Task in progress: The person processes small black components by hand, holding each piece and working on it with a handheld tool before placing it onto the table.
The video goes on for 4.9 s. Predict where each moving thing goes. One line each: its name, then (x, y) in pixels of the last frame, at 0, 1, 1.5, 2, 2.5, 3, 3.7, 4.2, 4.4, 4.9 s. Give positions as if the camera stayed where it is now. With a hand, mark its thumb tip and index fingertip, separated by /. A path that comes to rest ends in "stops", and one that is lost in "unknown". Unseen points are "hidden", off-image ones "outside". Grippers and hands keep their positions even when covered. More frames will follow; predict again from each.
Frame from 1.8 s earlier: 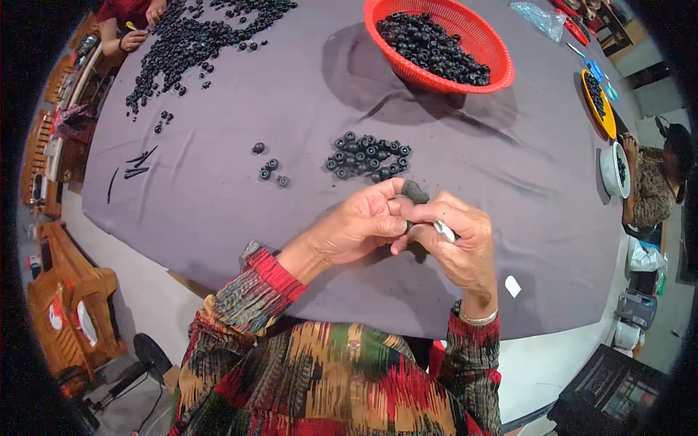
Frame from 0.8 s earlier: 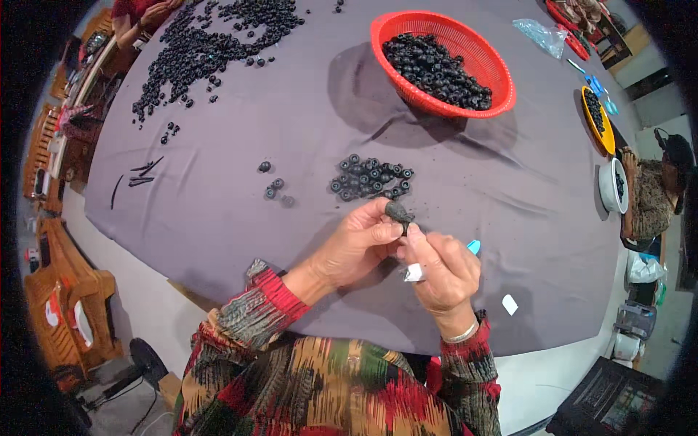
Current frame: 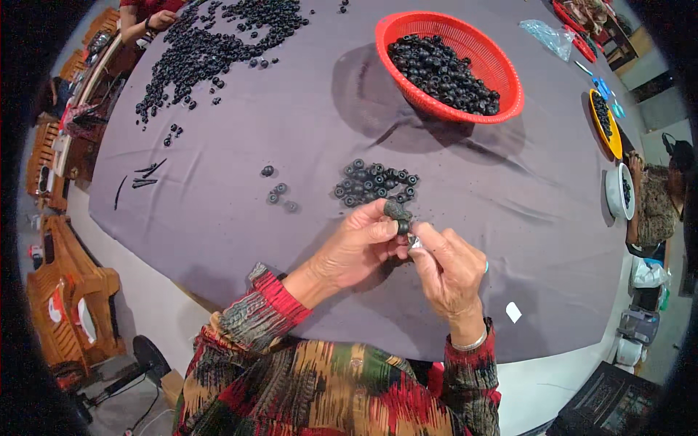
craft knife with white tip and teal end: (419, 244) (417, 246) (419, 246) (418, 244) (412, 236) (457, 230) (451, 215) (421, 193) (431, 196) (448, 249)
small black rubber bead: (402, 227) (404, 233) (406, 231) (407, 230) (407, 229) (408, 231) (333, 206) (285, 190) (269, 185) (269, 185)
small black rubber bead: (410, 192) (410, 192) (410, 192) (410, 192) (410, 192) (410, 192) (410, 192) (416, 193) (418, 194) (413, 247)
left hand: (392, 222)/(398, 217) (394, 228)/(401, 223) (397, 229)/(403, 218) (397, 228)/(402, 220) (400, 225)/(405, 221) (405, 227)/(409, 201) (283, 198)/(279, 194) (281, 186)/(274, 177) (347, 206)/(349, 196) (405, 230)/(421, 237)
right hand: (418, 245)/(420, 225) (418, 249)/(421, 234) (419, 246)/(422, 235) (421, 245)/(420, 238) (416, 236)/(414, 236) (440, 226)/(443, 214) (444, 213)/(444, 205) (422, 196)/(413, 182) (425, 199)/(424, 185) (420, 246)/(424, 237)

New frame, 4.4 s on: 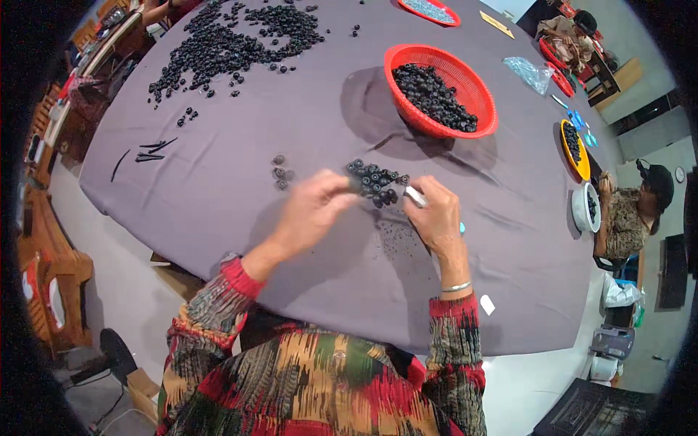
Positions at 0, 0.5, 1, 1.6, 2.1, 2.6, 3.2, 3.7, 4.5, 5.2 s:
craft knife with white tip and teal end: (416, 196) (431, 234) (416, 243) (408, 249) (411, 255) (411, 230) (410, 246) (403, 255) (398, 233) (399, 229)
small black rubber bead: (406, 192) (403, 229) (399, 222) (397, 217) (397, 219) (395, 213) (399, 219) (398, 219) (391, 212) (391, 215)
left hand: (346, 196)/(348, 188) (396, 216)/(407, 226) (394, 215)/(404, 220) (394, 212)/(400, 216) (389, 217)/(395, 217) (387, 209)/(397, 210) (394, 214)/(400, 213) (391, 216)/(393, 218) (382, 209)/(387, 207) (384, 210)/(385, 210)
right hand: (411, 198)/(410, 186) (407, 232)/(412, 223) (397, 232)/(405, 218) (398, 232)/(403, 212) (401, 232)/(406, 217) (408, 234)/(414, 221) (399, 234)/(405, 214) (395, 236)/(403, 217) stops

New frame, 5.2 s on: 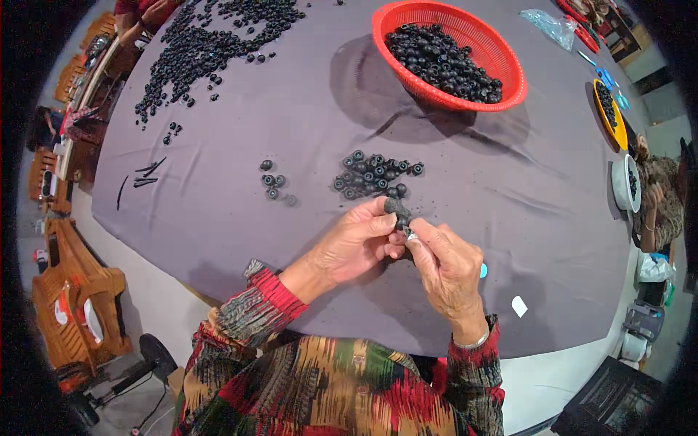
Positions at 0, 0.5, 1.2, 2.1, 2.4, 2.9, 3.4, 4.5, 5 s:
craft knife with white tip and teal end: (412, 237) (411, 236) (413, 235) (414, 232) (415, 226) (410, 246) (414, 236) (450, 238) (418, 261)
small black rubber bead: (400, 223) (401, 226) (402, 227) (403, 225) (405, 221) (403, 214) (358, 214) (275, 172) (275, 172)
small black rubber bead: (417, 169) (417, 169) (417, 169) (417, 169) (417, 169) (417, 169) (417, 169) (419, 224) (406, 222)
left hand: (392, 215)/(395, 214) (393, 219)/(397, 217) (393, 219)/(394, 217) (395, 217)/(399, 214) (397, 214)/(401, 210) (396, 209)/(403, 203) (349, 215)/(354, 208) (411, 227)/(419, 219) (400, 221)/(406, 211)
right hand: (410, 244)/(415, 225) (415, 240)/(418, 223) (418, 237)/(418, 223) (417, 235)/(417, 220) (419, 226)/(419, 215) (408, 229)/(410, 209) (422, 226)/(421, 214) (423, 231)/(421, 220) (410, 233)/(409, 219)

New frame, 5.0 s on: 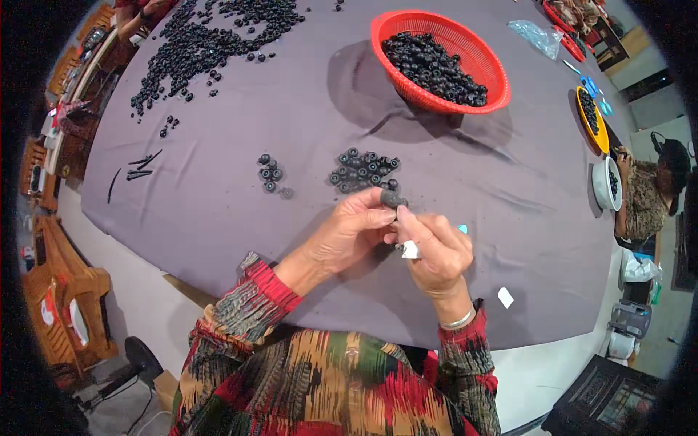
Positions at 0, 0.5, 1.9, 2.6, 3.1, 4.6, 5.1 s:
craft knife with white tip and teal end: (410, 250) (415, 232) (404, 229) (404, 231) (400, 218) (408, 189) (415, 193)
small black rubber bead: (397, 215) (390, 209) (392, 215) (390, 218) (392, 215) hidden (289, 181)
left hand: (392, 212)/(398, 203) (380, 204)/(391, 195) (382, 209)/(389, 204) (382, 212)/(390, 205) (387, 211)/(395, 204) (270, 184)/(264, 177) (377, 204)/(382, 192)
right hand: (402, 225)/(401, 210) (406, 231)/(413, 210) (404, 234)/(406, 212) (405, 234)/(405, 215) (406, 217)/(402, 208) (404, 188)/(405, 181) (407, 195)/(408, 180)

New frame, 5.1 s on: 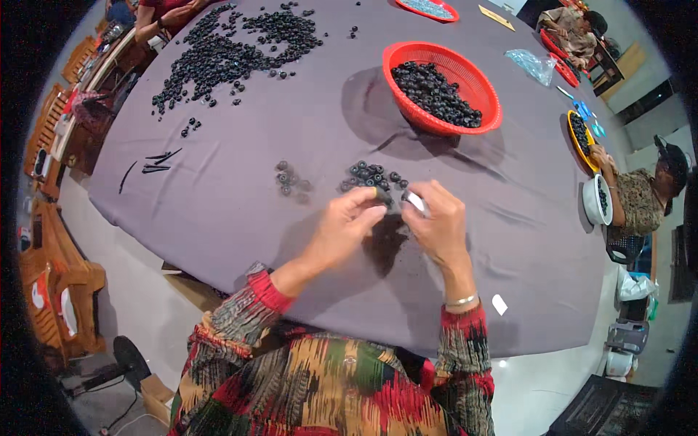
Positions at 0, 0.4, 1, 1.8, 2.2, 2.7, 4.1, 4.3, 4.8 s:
craft knife with white tip and teal end: (417, 203) (428, 243) (414, 255) (407, 234) (408, 236) (409, 238) (400, 249) (399, 249) (413, 237)
small black rubber bead: (406, 196) (406, 227) (398, 223) (395, 221) (396, 222) (397, 225) (397, 219) stops
left hand: (383, 210)/(387, 200) (399, 219)/(401, 219) (390, 217)/(397, 214) (386, 214)/(391, 211) (388, 214)/(390, 216) (388, 215)/(390, 216) (391, 217)/(390, 214) (391, 215)/(389, 213) (386, 215)/(389, 206)
right hand: (410, 205)/(411, 191) (411, 232)/(413, 218) (402, 236)/(410, 223) (405, 239)/(408, 219) (406, 239)/(408, 219) (406, 242)/(408, 223) (403, 234)/(404, 214) (399, 234)/(404, 215) (406, 233)/(414, 215)

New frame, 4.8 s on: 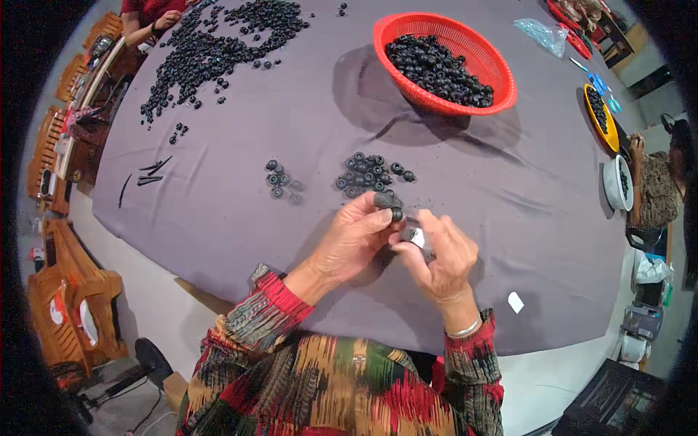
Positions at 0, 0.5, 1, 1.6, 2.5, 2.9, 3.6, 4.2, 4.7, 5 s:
craft knife with white tip and teal end: (418, 238) (407, 228) (404, 223) (419, 238) (418, 176) (442, 200) (429, 243) (416, 257) (414, 247) (408, 234)
small black rubber bead: (409, 177) (409, 177) (409, 177) (409, 177) (409, 177) (416, 193) (405, 228) (401, 227) (392, 214) (394, 216)
left hand: (387, 213)/(390, 203) (386, 212)/(392, 201) (389, 214)/(392, 205) (389, 210)/(393, 204) (282, 180)/(274, 177) (335, 191)/(328, 171) (397, 222)/(407, 209) (392, 225)/(397, 215) (381, 213)/(390, 205) (383, 211)/(392, 204)
right hand: (410, 233)/(418, 213) (410, 229)/(412, 214) (410, 223)/(408, 213) (417, 224)/(420, 203) (417, 177)/(418, 167) (420, 195)/(423, 184) (406, 237)/(411, 218) (406, 235)/(408, 220) (401, 242)/(411, 219) (409, 239)/(409, 216)

